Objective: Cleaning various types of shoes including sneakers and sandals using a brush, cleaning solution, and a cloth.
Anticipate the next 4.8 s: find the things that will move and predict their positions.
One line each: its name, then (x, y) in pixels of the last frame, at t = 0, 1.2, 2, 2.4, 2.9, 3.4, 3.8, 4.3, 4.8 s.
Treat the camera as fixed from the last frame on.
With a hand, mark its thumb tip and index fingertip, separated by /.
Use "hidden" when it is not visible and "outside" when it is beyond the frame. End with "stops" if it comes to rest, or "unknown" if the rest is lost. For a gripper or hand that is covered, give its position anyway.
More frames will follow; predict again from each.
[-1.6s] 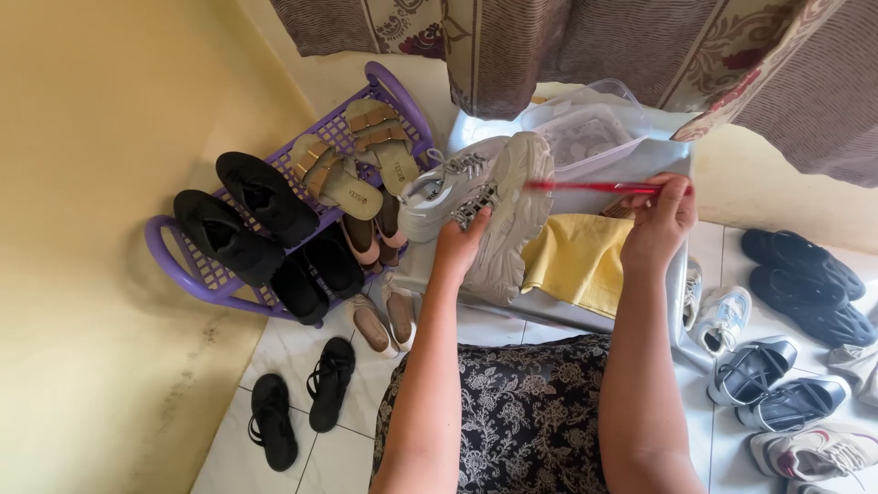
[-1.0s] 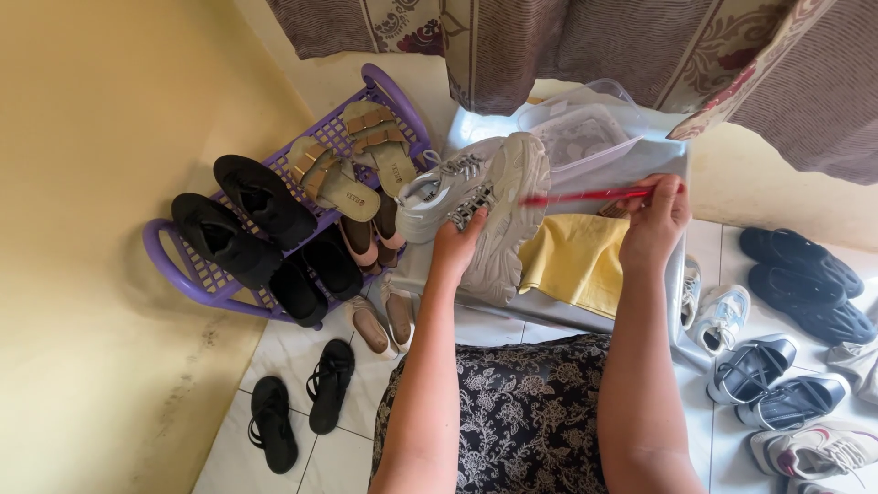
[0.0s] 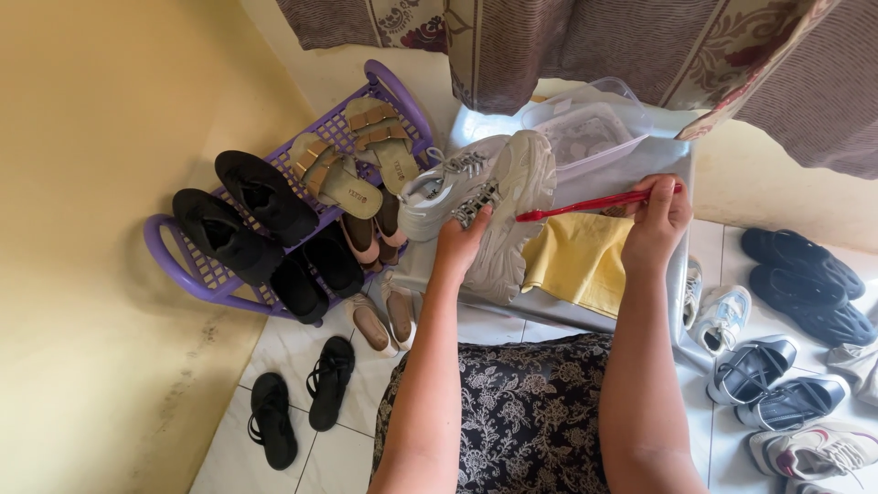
off-white chunky sneaker: (509, 215) (499, 207) (478, 198) (497, 201) (507, 204) (526, 221) (528, 218) (521, 205) (504, 192)
red toothbrush: (595, 203) (599, 155) (560, 154) stops
yellow cloth: (579, 259) (579, 259) (579, 259) (579, 259) (588, 261) (603, 241) (561, 236) (551, 227) (530, 226)
left hand: (488, 211)/(482, 226) (467, 196)/(462, 207) (446, 183)/(440, 199) (469, 192)/(458, 202) (481, 192)/(469, 201) (495, 217)/(486, 204) (513, 212)/(508, 218) (493, 209)/(492, 211) (477, 204)/(475, 204)
right hand: (675, 178)/(643, 190) (626, 163)/(617, 159) (600, 165)/(599, 152) (630, 217)/(653, 201) (636, 245)/(646, 239) (657, 198)/(647, 181) (583, 183)/(591, 151) (566, 181)/(582, 147) (531, 196)/(553, 161)

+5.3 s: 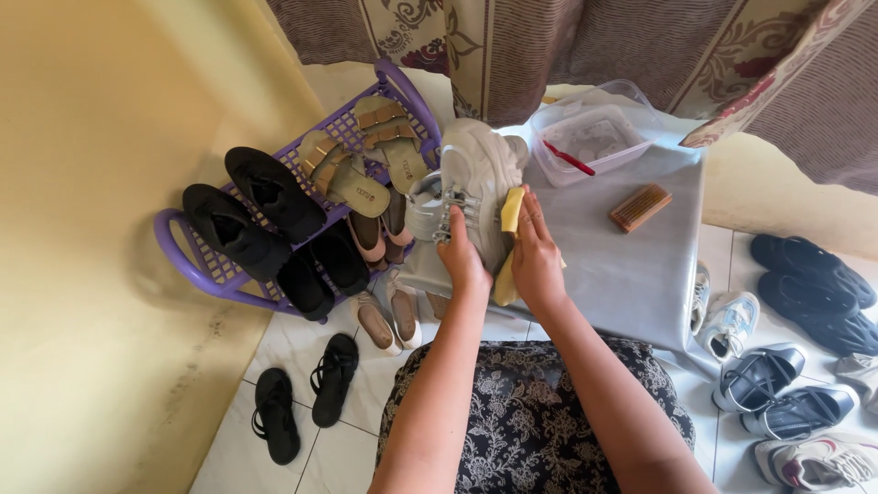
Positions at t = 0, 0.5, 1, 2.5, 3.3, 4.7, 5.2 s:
off-white chunky sneaker: (479, 192) (477, 197) (501, 192) (494, 189) (510, 192) (523, 196) (516, 194)
yellow cloth: (510, 244) (528, 266) (537, 262) (539, 266) (567, 254) (581, 251) (564, 249)
left hand: (456, 197)/(461, 214) (443, 185)/(442, 218) (474, 202)/(464, 229) (461, 207)/(462, 207) (482, 207)/(470, 215) (497, 215)/(487, 209) (490, 207)/(478, 207)
right hand: (516, 232)/(519, 198) (539, 229)/(539, 210) (530, 227)/(527, 214) (526, 224)/(536, 223) (580, 200)/(586, 195) (592, 193)/(599, 193) (566, 203)/(563, 202)

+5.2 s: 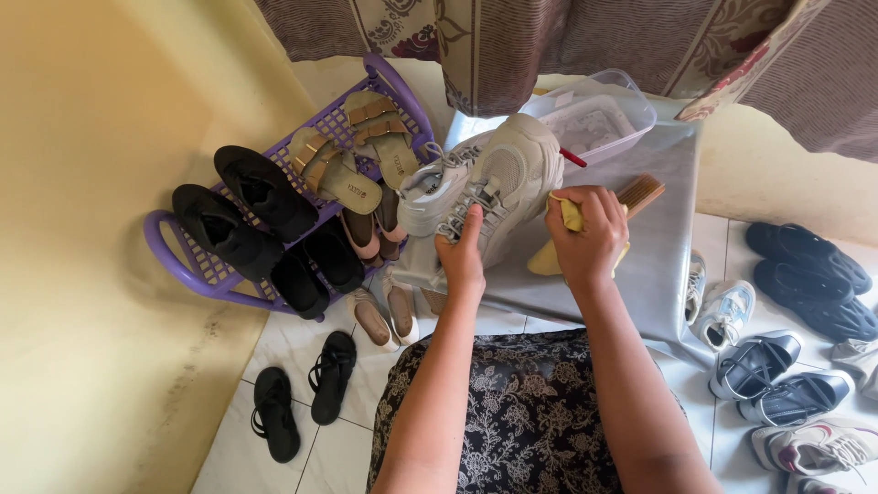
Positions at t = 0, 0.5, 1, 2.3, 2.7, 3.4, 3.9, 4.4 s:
left hand: (483, 202)/(471, 202) (485, 203)/(472, 200) (483, 204)/(470, 203) (485, 212)/(473, 204) (484, 207)/(471, 205) (479, 213)/(466, 212) (467, 199)/(452, 205) (466, 201)/(451, 210)
right hand: (559, 196)/(556, 195) (579, 185)/(590, 181) (561, 195)/(561, 192) (570, 199)/(568, 198) (561, 201)/(559, 198) (589, 195)/(586, 190) (560, 201)/(558, 198) (572, 193)/(571, 190)

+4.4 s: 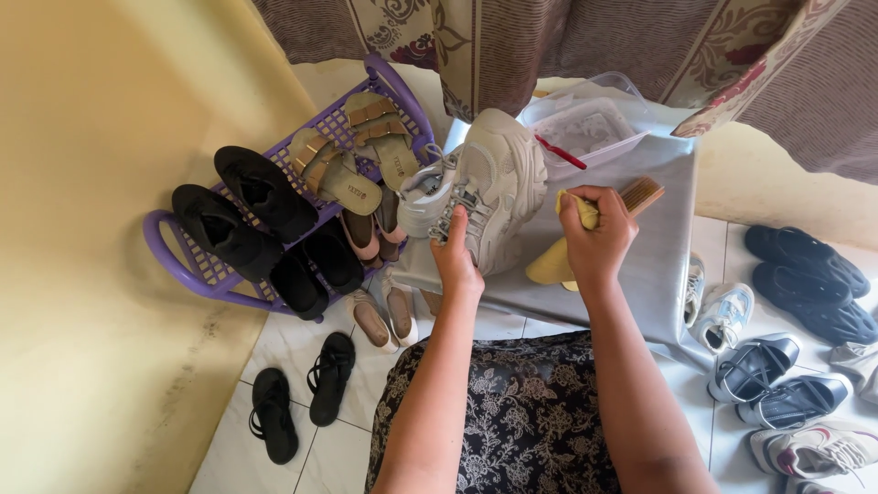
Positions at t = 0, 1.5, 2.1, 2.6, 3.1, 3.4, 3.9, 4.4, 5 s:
off-white chunky sneaker: (494, 188) (489, 190) (477, 189) (491, 189) (476, 189) (483, 189) (484, 189) (479, 189) (466, 184)
yellow cloth: (560, 248) (551, 252) (536, 265) (541, 255) (540, 257) (538, 259) (543, 254) (558, 254) (574, 277)
left hand: (466, 203)/(450, 211) (458, 201)/(448, 205) (441, 207)/(445, 201) stops
right hand: (571, 196)/(570, 193) (555, 205)/(557, 202) (506, 237)/(513, 232) (520, 223)/(522, 217) (533, 213)/(535, 208) (523, 219)/(525, 212) (536, 217)/(538, 212) (557, 203)/(561, 200) (551, 233)/(561, 216)

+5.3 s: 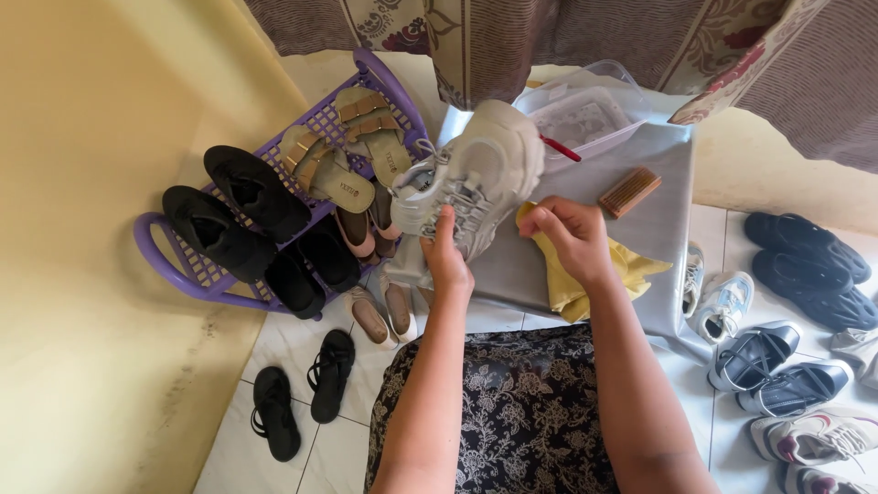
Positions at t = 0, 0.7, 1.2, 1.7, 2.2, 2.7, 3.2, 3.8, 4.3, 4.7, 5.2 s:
off-white chunky sneaker: (483, 177) (487, 183) (465, 186) (471, 188) (491, 185) (499, 187) (488, 185) (462, 184) (478, 185) (490, 184) (495, 186)
yellow cloth: (576, 272) (576, 272) (578, 261) (578, 235) (555, 254) (553, 253) (551, 256) (563, 267) (555, 249) (556, 256) (555, 257)
left hand: (453, 209)/(438, 199) (446, 209)/(435, 198) (425, 201)/(431, 200) (426, 197)/(436, 199) (448, 216)/(441, 204) (456, 220)/(443, 204) (445, 214)/(437, 202) (422, 211)/(429, 199) (441, 208)/(440, 198) (454, 211)/(446, 204) (452, 213)/(446, 202)
right hand: (533, 211)/(522, 227) (556, 195)/(536, 222) (609, 256)/(616, 244) (604, 215)/(603, 218) (564, 197)/(567, 206) (568, 187)/(575, 207) (532, 195)/(548, 210) (505, 232)/(511, 218) (566, 186)/(569, 189) (545, 191)/(542, 192) (556, 192)/(551, 187)

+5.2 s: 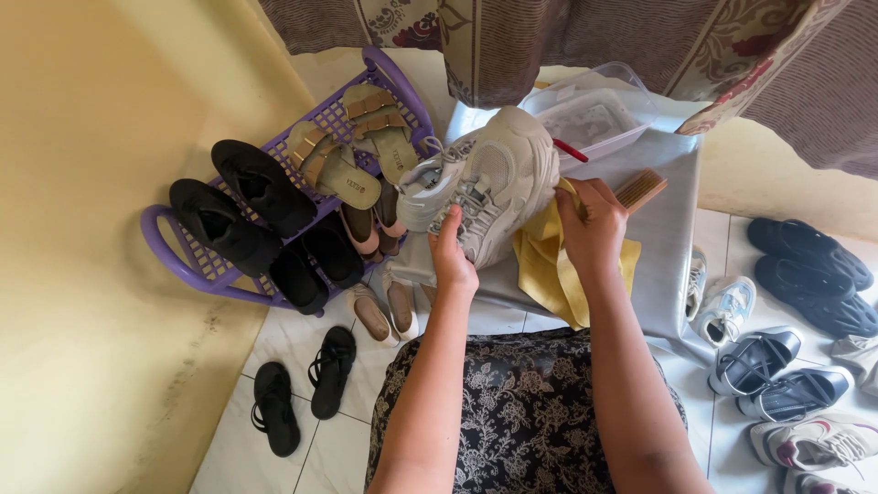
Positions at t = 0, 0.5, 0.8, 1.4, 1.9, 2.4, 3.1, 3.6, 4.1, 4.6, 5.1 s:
off-white chunky sneaker: (501, 184) (493, 180) (474, 180) (455, 179) (463, 179) (495, 234) (504, 234) (499, 241) stops
off-white chunky sneaker: (434, 180) (434, 180) (434, 180) (434, 180) (434, 180) (434, 180) (434, 180) (434, 180) (453, 169) (451, 176) (436, 151)
red toothbrush: (567, 148) (567, 148) (567, 148) (567, 148) (567, 148) (567, 148) (567, 148) (567, 148) (567, 148) (541, 155) (571, 142)
yellow cloth: (560, 255) (564, 246) (560, 258) (549, 264) (581, 266) (588, 274) (601, 288) stops
left hand: (458, 210)/(451, 200) (450, 202)/(449, 190) (432, 200)/(436, 195) (418, 203)/(429, 194) (433, 198)/(445, 192) (511, 228)/(497, 245) (513, 234)/(490, 244) (439, 200)/(436, 190) (465, 201)/(440, 183) (466, 208)/(444, 199) (433, 179)/(412, 181)
right hand: (561, 191)/(557, 186) (584, 181)/(583, 187) (571, 193)/(548, 213) (556, 263)/(558, 225) (604, 234)/(615, 214) (612, 259)/(587, 247) (618, 235)/(627, 227) (605, 208)/(631, 175) (581, 189)/(590, 167) (565, 179)/(562, 167) (623, 158)/(609, 154)

